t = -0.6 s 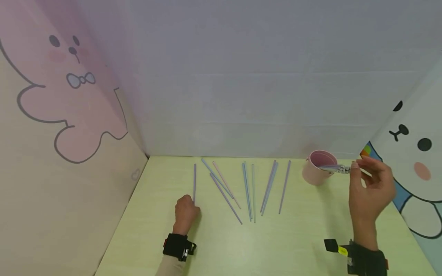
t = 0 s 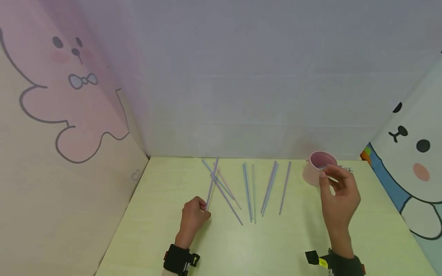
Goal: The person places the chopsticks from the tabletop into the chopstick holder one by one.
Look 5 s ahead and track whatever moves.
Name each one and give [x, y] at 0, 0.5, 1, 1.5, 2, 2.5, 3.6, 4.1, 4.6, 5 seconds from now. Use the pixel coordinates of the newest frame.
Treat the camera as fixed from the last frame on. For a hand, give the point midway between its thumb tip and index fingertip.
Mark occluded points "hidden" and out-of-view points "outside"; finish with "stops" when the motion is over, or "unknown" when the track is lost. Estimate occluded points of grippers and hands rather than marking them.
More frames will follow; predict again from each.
purple chopstick: [212, 185] [240, 186] [250, 191] [259, 197] [278, 184] [331, 163] [350, 160] hidden hidden hidden
purple chopstick: [227, 199] [227, 199] [227, 199] [227, 199] [227, 199] [227, 199] [224, 199] [207, 197] [202, 200] [211, 194]
left hand: [205, 210] [224, 211] [232, 211] [240, 214] [234, 212] [225, 209] [223, 202] [204, 206] [197, 211] [204, 207]
right hand: [325, 172] [286, 184] [266, 189] [267, 193] [290, 180] [343, 161] [362, 155] [357, 157] [349, 163] [316, 172]

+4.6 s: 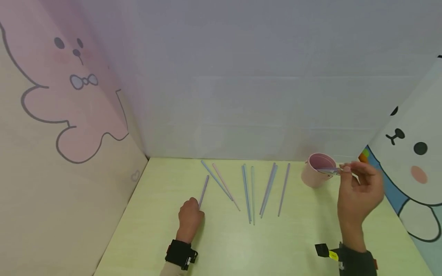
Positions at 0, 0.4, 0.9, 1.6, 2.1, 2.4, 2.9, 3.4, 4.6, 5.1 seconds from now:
purple chopstick: [201, 201] [210, 195] [221, 189] [245, 192] [256, 195] [259, 194] [301, 177] [356, 164] [344, 164] hidden
left hand: [196, 212] [204, 208] [213, 204] [233, 204] [242, 206] [243, 207] [226, 200] [219, 192] [217, 190] [209, 195]
right hand: [348, 165] [315, 173] [284, 185] [264, 190] [264, 190] [267, 189] [318, 172] [379, 164] [361, 160] [357, 166]

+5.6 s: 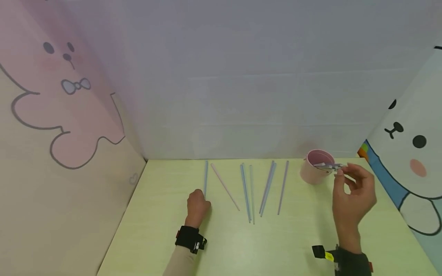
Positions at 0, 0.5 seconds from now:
blue chopstick: [205, 184] [218, 180]
left hand: [203, 202] [212, 202]
right hand: [343, 168] [327, 171]

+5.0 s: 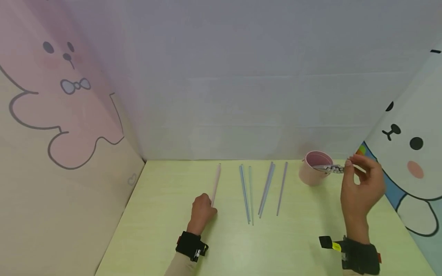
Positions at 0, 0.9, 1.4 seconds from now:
pink chopstick: [215, 187] [251, 186] [263, 195]
left hand: [210, 208] [237, 208] [245, 211]
right hand: [352, 158] [276, 187] [267, 191]

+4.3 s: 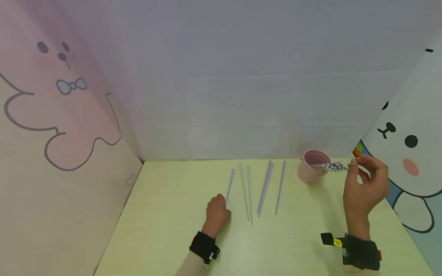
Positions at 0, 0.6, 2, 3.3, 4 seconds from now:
blue chopstick: [227, 197] [235, 187] [277, 195] [351, 158] [355, 159]
left hand: [222, 209] [227, 207] [257, 209] [245, 203] [237, 206]
right hand: [358, 158] [342, 174] [287, 191] [374, 156] [381, 156]

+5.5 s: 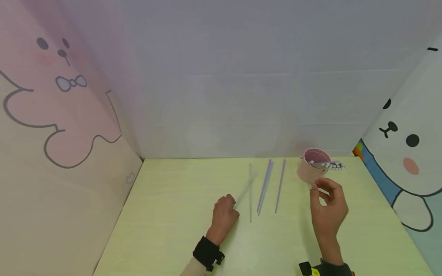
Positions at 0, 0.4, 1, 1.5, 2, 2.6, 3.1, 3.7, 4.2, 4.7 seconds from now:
pale green chopstick: [242, 195] [250, 198] [251, 201] [256, 199] [269, 195] [268, 247] [266, 245] [260, 237] stops
left hand: [231, 210] [233, 208] [232, 213] [236, 208] [245, 207] [245, 212] [239, 209] [230, 207] [245, 205] [243, 205]
right hand: [316, 183] [288, 189] [284, 194] [277, 199] [281, 194] [285, 196] [291, 197] [292, 199] stops

